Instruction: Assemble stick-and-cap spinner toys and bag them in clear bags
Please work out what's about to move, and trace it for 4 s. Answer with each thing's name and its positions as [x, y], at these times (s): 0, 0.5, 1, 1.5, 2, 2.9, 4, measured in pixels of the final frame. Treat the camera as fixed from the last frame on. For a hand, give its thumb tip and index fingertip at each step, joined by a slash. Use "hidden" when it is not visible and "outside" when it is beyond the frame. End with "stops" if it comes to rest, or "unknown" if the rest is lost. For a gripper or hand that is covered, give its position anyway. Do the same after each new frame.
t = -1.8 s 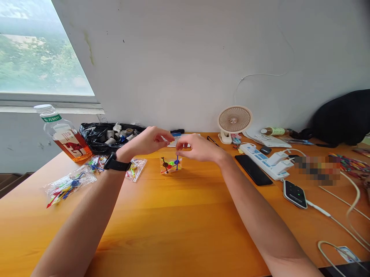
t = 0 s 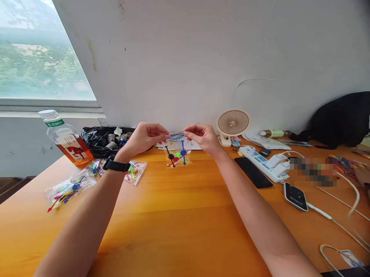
clear bag of colorful spinners: [177, 152] [174, 152] [174, 153] [181, 151] [177, 146] [175, 145] [175, 157]
left hand: [171, 137]/[170, 136] [166, 133]/[167, 132] [176, 138]/[176, 131] [172, 136]/[173, 132] [174, 132]/[172, 125] [173, 134]/[170, 127] [173, 150]/[173, 150]
right hand: [184, 133]/[185, 132] [189, 134]/[187, 134] [177, 137]/[181, 141] [190, 134]/[189, 133] [187, 132]/[186, 127] [186, 132]/[184, 127] [178, 144]/[177, 146]

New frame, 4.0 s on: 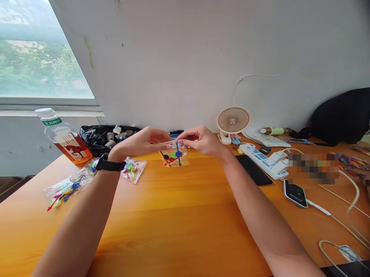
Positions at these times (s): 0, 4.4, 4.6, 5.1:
clear bag of colorful spinners: [174, 155] hidden hidden [91, 175]
clear plastic bag: [134, 170] [134, 170] [134, 169] [167, 162]
left hand: [172, 148]/[172, 148] [143, 162]/[139, 156] [134, 167]/[132, 162] [169, 156]/[170, 148]
right hand: [177, 142]/[176, 144] [177, 173]/[179, 170] [177, 169]/[177, 166] [172, 168]/[169, 159]

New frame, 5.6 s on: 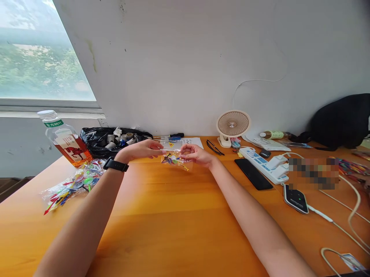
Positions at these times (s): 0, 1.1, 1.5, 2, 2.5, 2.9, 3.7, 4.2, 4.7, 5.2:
clear plastic bag: [175, 158] [173, 140] [166, 143] stops
white spinner arrow stick: hidden [185, 180] [185, 180] [187, 173] [161, 153] [159, 156] [167, 164] stops
yellow spinner arrow stick: hidden [171, 174] [171, 174] [171, 174] [171, 174] [171, 174] [171, 174] [159, 163] [161, 155] hidden
red spinner arrow stick: hidden [172, 178] [172, 178] [172, 178] [172, 178] [172, 178] [172, 178] [172, 178] [172, 178] [161, 172]
left hand: [166, 155]/[164, 152] [162, 132]/[160, 131] [164, 147]/[158, 139] [166, 153]/[166, 154] [162, 156]/[161, 148] [160, 160]/[162, 158] [157, 163]/[156, 164] [154, 161]/[154, 158] [158, 164]/[158, 161] [157, 172]/[157, 170]
right hand: [182, 157]/[182, 152] [186, 137]/[186, 139] [178, 161]/[180, 161] [187, 180]/[184, 171] [156, 156]/[161, 154] [157, 158]/[161, 154] [171, 165]/[170, 160] [166, 168]/[167, 164] [165, 160]/[164, 160] [165, 176]/[163, 174]

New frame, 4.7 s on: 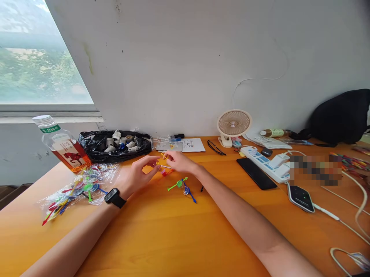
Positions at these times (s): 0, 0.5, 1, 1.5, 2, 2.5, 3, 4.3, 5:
yellow spinner arrow stick: [162, 158] hidden hidden hidden hidden hidden hidden [172, 162] [172, 162]
red spinner arrow stick: [166, 173] [163, 177] [162, 172] [160, 159] [163, 164] [162, 162] [171, 164] hidden [177, 169]
green spinner arrow stick: [179, 184] [179, 184] [179, 184] [179, 184] [179, 184] [179, 184] [179, 184] [175, 171] [169, 156]
left hand: [159, 167]/[159, 164] [159, 176]/[159, 173] [150, 167]/[155, 164] [162, 161]/[161, 158] [163, 166]/[161, 163] [161, 169]/[157, 170] [159, 177]/[157, 175] [161, 171]/[160, 165] [167, 162]/[166, 158]
right hand: [167, 163]/[165, 163] [167, 179]/[165, 177] [166, 171]/[166, 170] [160, 156]/[161, 156] [161, 163]/[161, 160] [162, 162]/[164, 160] [171, 167]/[166, 162] [177, 181]/[179, 175] [163, 167]/[168, 158]

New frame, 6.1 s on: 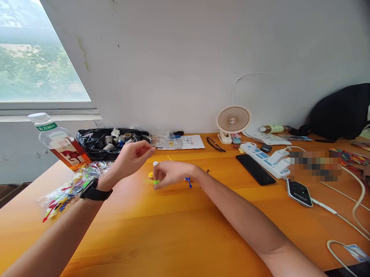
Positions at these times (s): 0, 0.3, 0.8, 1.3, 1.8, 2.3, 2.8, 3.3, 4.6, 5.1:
green spinner arrow stick: [157, 182] [164, 152] [161, 156] [171, 161] stops
blue spinner arrow stick: [188, 180] [188, 180] [188, 180] [188, 180] [188, 180] [178, 169] [163, 154] [173, 157] [175, 164] [175, 164]
blue round cap: hidden hidden hidden hidden hidden hidden hidden [168, 176] [157, 167] [157, 167]
left hand: [155, 151]/[152, 156] [163, 157]/[163, 152] [163, 161]/[162, 160] [166, 169]/[164, 170] [160, 166]/[162, 165] [154, 155]/[159, 155] [163, 159]/[162, 155] [170, 177]/[172, 174] [150, 155]/[156, 155] [154, 165]/[159, 160]
right hand: [155, 192]/[159, 182] [160, 164]/[161, 153] [162, 159]/[163, 155] [166, 163]/[170, 160] [179, 163]/[174, 164] [177, 172]/[178, 168] [163, 156]/[163, 151] [171, 160]/[173, 159] [196, 149]/[196, 153] [205, 183]/[202, 176]

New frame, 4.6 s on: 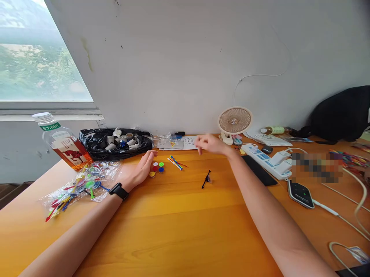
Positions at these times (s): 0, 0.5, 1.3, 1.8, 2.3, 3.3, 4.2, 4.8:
white spinner arrow stick: [175, 163] [175, 163] hidden hidden hidden [165, 166] stops
yellow spinner arrow stick: [175, 162] [175, 162] hidden hidden hidden [167, 167] stops
red spinner arrow stick: [181, 165] [181, 165] hidden hidden hidden [167, 170] stops
green spinner arrow stick: [175, 161] [175, 161] hidden hidden hidden [166, 164] [164, 163] [167, 163]
blue spinner arrow stick: [177, 163] [177, 163] [177, 163] hidden hidden [165, 166] stops
black spinner arrow stick: [206, 179] [205, 176] [168, 154] [169, 157] [173, 166] [164, 168] stops
black round cap: hidden hidden hidden [164, 164] [162, 175] [159, 168] stops
left hand: [152, 155]/[158, 155] [156, 165]/[161, 160] [167, 159]/[168, 154] [165, 168]/[165, 166] [162, 178]/[167, 173] [152, 170]/[153, 163] [156, 164]/[157, 152] [109, 172]/[108, 170]
right hand: [198, 150]/[198, 154] [207, 184]/[204, 177] [165, 155]/[165, 154] [169, 161]/[168, 161] [171, 160]/[172, 158] [168, 166]/[166, 164] [165, 166]/[162, 165] [207, 218]/[196, 218]

